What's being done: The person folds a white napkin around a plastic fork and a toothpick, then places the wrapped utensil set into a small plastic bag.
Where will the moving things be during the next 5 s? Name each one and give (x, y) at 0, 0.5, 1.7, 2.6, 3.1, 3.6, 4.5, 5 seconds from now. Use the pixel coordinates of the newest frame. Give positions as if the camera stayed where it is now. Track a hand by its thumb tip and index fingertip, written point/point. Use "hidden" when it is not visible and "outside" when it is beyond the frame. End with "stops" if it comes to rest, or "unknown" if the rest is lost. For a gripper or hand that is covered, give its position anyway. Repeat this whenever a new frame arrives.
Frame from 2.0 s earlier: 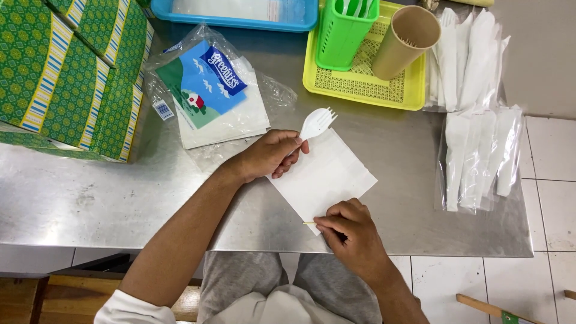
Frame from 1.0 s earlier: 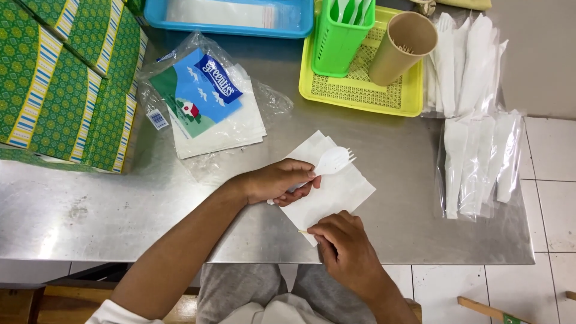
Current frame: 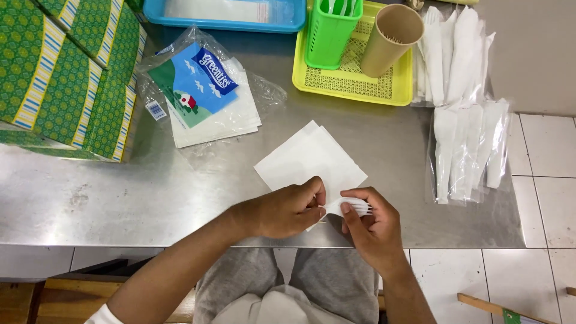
white plastic fork: (331, 208) (328, 220) (324, 219) hidden hidden hidden hidden hidden
left hand: (323, 211)/(319, 206) (313, 226)/(317, 215) (316, 228)/(315, 214) (314, 235)/(313, 218) (302, 225)/(300, 232) (301, 223)/(297, 235) (312, 219)/(307, 221) (316, 218)/(305, 222)
right hand: (343, 204)/(340, 196) (344, 218)/(338, 211) (333, 226)/(333, 212) stops

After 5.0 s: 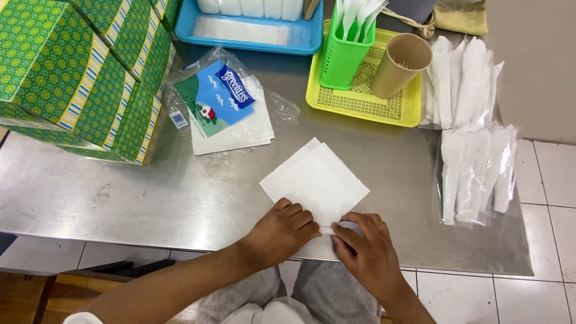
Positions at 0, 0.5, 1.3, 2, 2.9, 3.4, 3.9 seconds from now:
left hand: (320, 229)/(310, 232) (317, 247)/(305, 234) (307, 223)/(308, 234) (312, 226)/(310, 231) (312, 233)/(306, 237) (313, 228)/(305, 233) (316, 230)/(312, 231)

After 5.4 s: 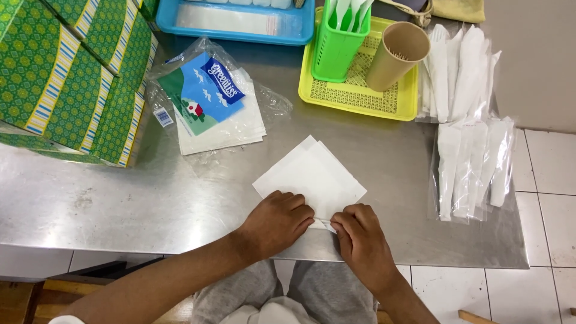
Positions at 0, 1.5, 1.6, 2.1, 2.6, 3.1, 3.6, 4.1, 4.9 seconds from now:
white paper napkin: (311, 182) (315, 178) (316, 175) (318, 177) (322, 174) (326, 172) (322, 172) (324, 175) (321, 181)
left hand: (312, 217)/(305, 220) (314, 210)/(308, 208) (314, 209)/(306, 209) (316, 214)/(318, 210) (318, 203)/(317, 201) (319, 192)/(315, 194) (318, 198)/(318, 189) (315, 199)/(317, 188) (316, 204)/(310, 192)
right hand: (335, 224)/(334, 222) (340, 212)/(339, 207) (340, 211)/(338, 204) (338, 220)/(343, 208) (359, 211)/(349, 202) (354, 198)/(349, 190) (349, 201)/(349, 191) (341, 212)/(348, 193) (337, 217)/(340, 198)

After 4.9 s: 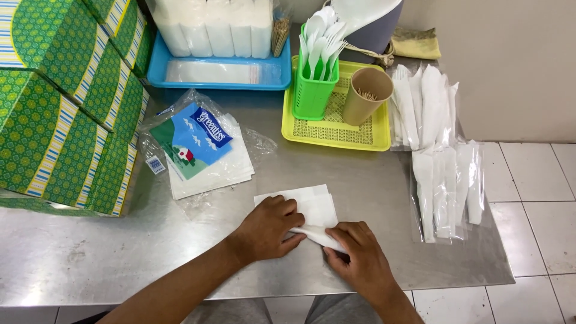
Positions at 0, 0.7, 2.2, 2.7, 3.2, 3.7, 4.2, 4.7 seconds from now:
white paper napkin: (308, 214) (313, 207) (320, 199) (324, 195) (301, 166) (306, 169) (299, 190) (301, 192)
left hand: (305, 237)/(298, 225) (307, 217)/(299, 211) (311, 201)/(299, 196) (308, 196)/(302, 194) (299, 160)/(304, 166) (273, 139)/(258, 147) (237, 75)/(244, 59) (239, 48)/(243, 55)
right hand: (326, 247)/(327, 229) (333, 221)/(335, 214) (339, 200)/(337, 199) (337, 195)/(340, 191) (300, 151)/(300, 153) (311, 162)/(306, 159) (302, 188)/(294, 185) (303, 188)/(295, 186)

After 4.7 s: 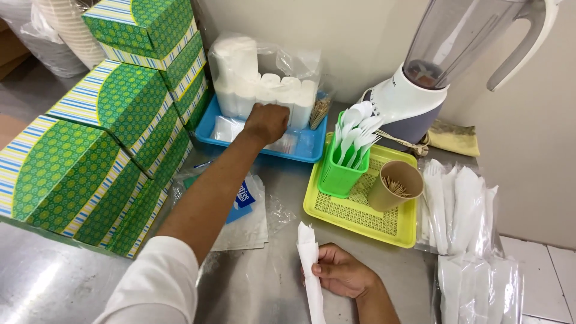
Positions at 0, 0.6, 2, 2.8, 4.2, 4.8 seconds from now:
white paper napkin: (311, 274) (309, 273) (362, 244) (364, 241) (390, 230) (383, 227)
small clear plastic bag: (255, 136) (256, 134) (303, 275) (296, 283) (296, 303) (301, 305)
left hand: (281, 121)/(283, 126) (278, 128)/(287, 127) (309, 250)/(301, 248) (307, 259)/(323, 243) (321, 275)/(321, 269) (326, 291)/(325, 282)
right hand: (314, 272)/(306, 266) (311, 271)/(304, 264) (367, 233)/(360, 233) (370, 232)/(361, 229) (400, 226)/(394, 220) (392, 225)/(387, 219)

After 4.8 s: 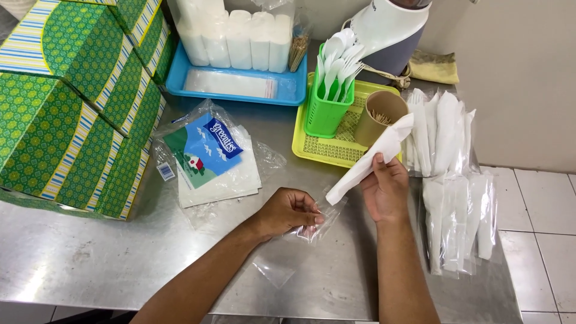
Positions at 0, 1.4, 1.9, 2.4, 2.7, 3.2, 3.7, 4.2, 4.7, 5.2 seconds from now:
white paper napkin: (371, 159) (332, 178) (318, 192) (310, 207) (303, 221) (299, 221) (299, 209) (389, 204) (423, 222) (418, 233)
small clear plastic bag: (300, 239) (298, 233) (301, 230) (300, 230) (300, 228) (299, 224) (300, 208) (389, 197) (422, 220) (417, 232)
left hand: (322, 223)/(320, 216) (318, 208)/(313, 210) (320, 205)/(316, 202) (319, 207)/(314, 204) (320, 202)/(314, 199) (312, 196)/(306, 193) (304, 177)/(296, 182) (307, 190)/(305, 180) (284, 168)/(286, 174) unknown
right hand: (379, 156)/(374, 151) (335, 166)/(339, 169) (322, 179)/(324, 174) (323, 178)/(322, 178) (314, 185)/(312, 189) (312, 180)/(311, 174) (301, 203)/(306, 192) (390, 199)/(399, 177) (432, 214)/(450, 202) (410, 215)/(441, 201)

